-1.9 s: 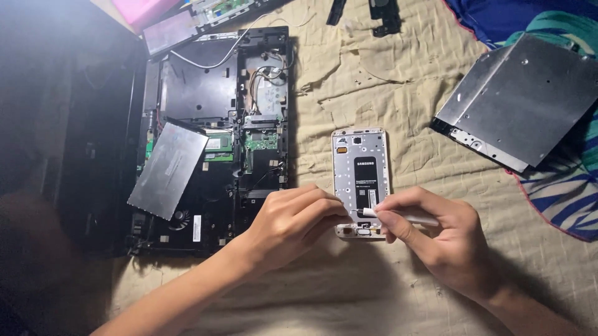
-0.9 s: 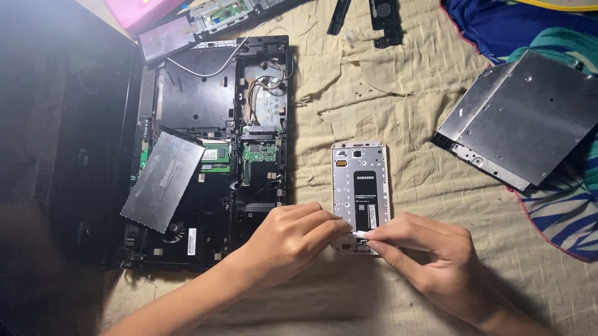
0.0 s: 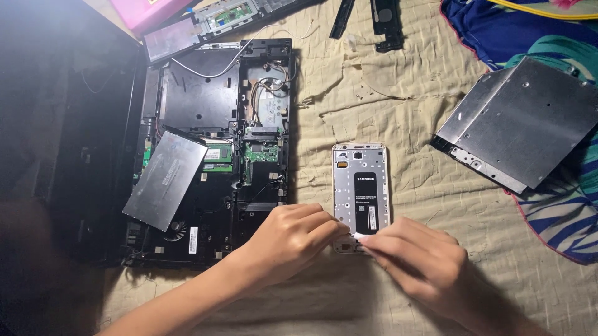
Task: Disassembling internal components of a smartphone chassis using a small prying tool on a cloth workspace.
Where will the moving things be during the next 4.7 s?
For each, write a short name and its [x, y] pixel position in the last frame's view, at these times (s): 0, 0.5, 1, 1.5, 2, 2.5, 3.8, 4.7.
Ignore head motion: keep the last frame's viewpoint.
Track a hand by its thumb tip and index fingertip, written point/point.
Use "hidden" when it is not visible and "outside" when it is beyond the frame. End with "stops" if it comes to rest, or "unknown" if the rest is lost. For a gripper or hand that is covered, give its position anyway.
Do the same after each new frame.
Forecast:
white pen-shaped prying tool: [376, 245] [384, 254] [379, 259] [373, 244] [388, 250] [388, 246] [395, 133] [390, 134]
left hand: [333, 234]/[339, 228] [336, 244]/[341, 230] [336, 239]/[338, 232] [334, 241]/[342, 229] [342, 241]/[339, 228] [344, 245]/[346, 232] [343, 256]/[353, 205] [342, 250]/[352, 204]
right hand: [373, 257]/[365, 244] [374, 263]/[365, 250] [374, 263]/[363, 251] [375, 258]/[365, 245] [374, 256]/[364, 242] [375, 244]/[360, 240] [397, 144]/[388, 139] [391, 148]/[382, 141]

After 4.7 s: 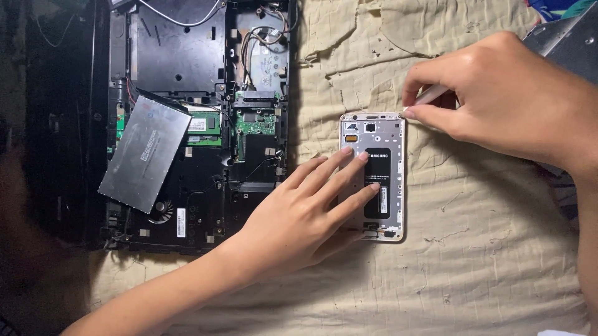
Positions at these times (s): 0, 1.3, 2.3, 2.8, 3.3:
right hand: [426, 114]/[416, 105] [433, 110]/[410, 94] [425, 104]/[418, 82] [426, 100]/[421, 93] [424, 105]/[420, 100]

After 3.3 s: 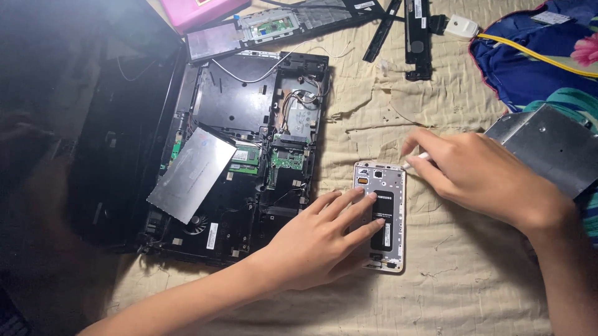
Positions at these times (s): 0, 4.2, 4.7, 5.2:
white pen-shaped prying tool: [423, 157] [409, 170] [404, 169] [415, 151]
left hand: [365, 259]/[379, 218] outside [379, 277]/[384, 227] [370, 274]/[379, 228]
right hand: [418, 161]/[415, 158] [417, 169]/[400, 156] [411, 171]/[398, 162] [412, 162]/[406, 146]

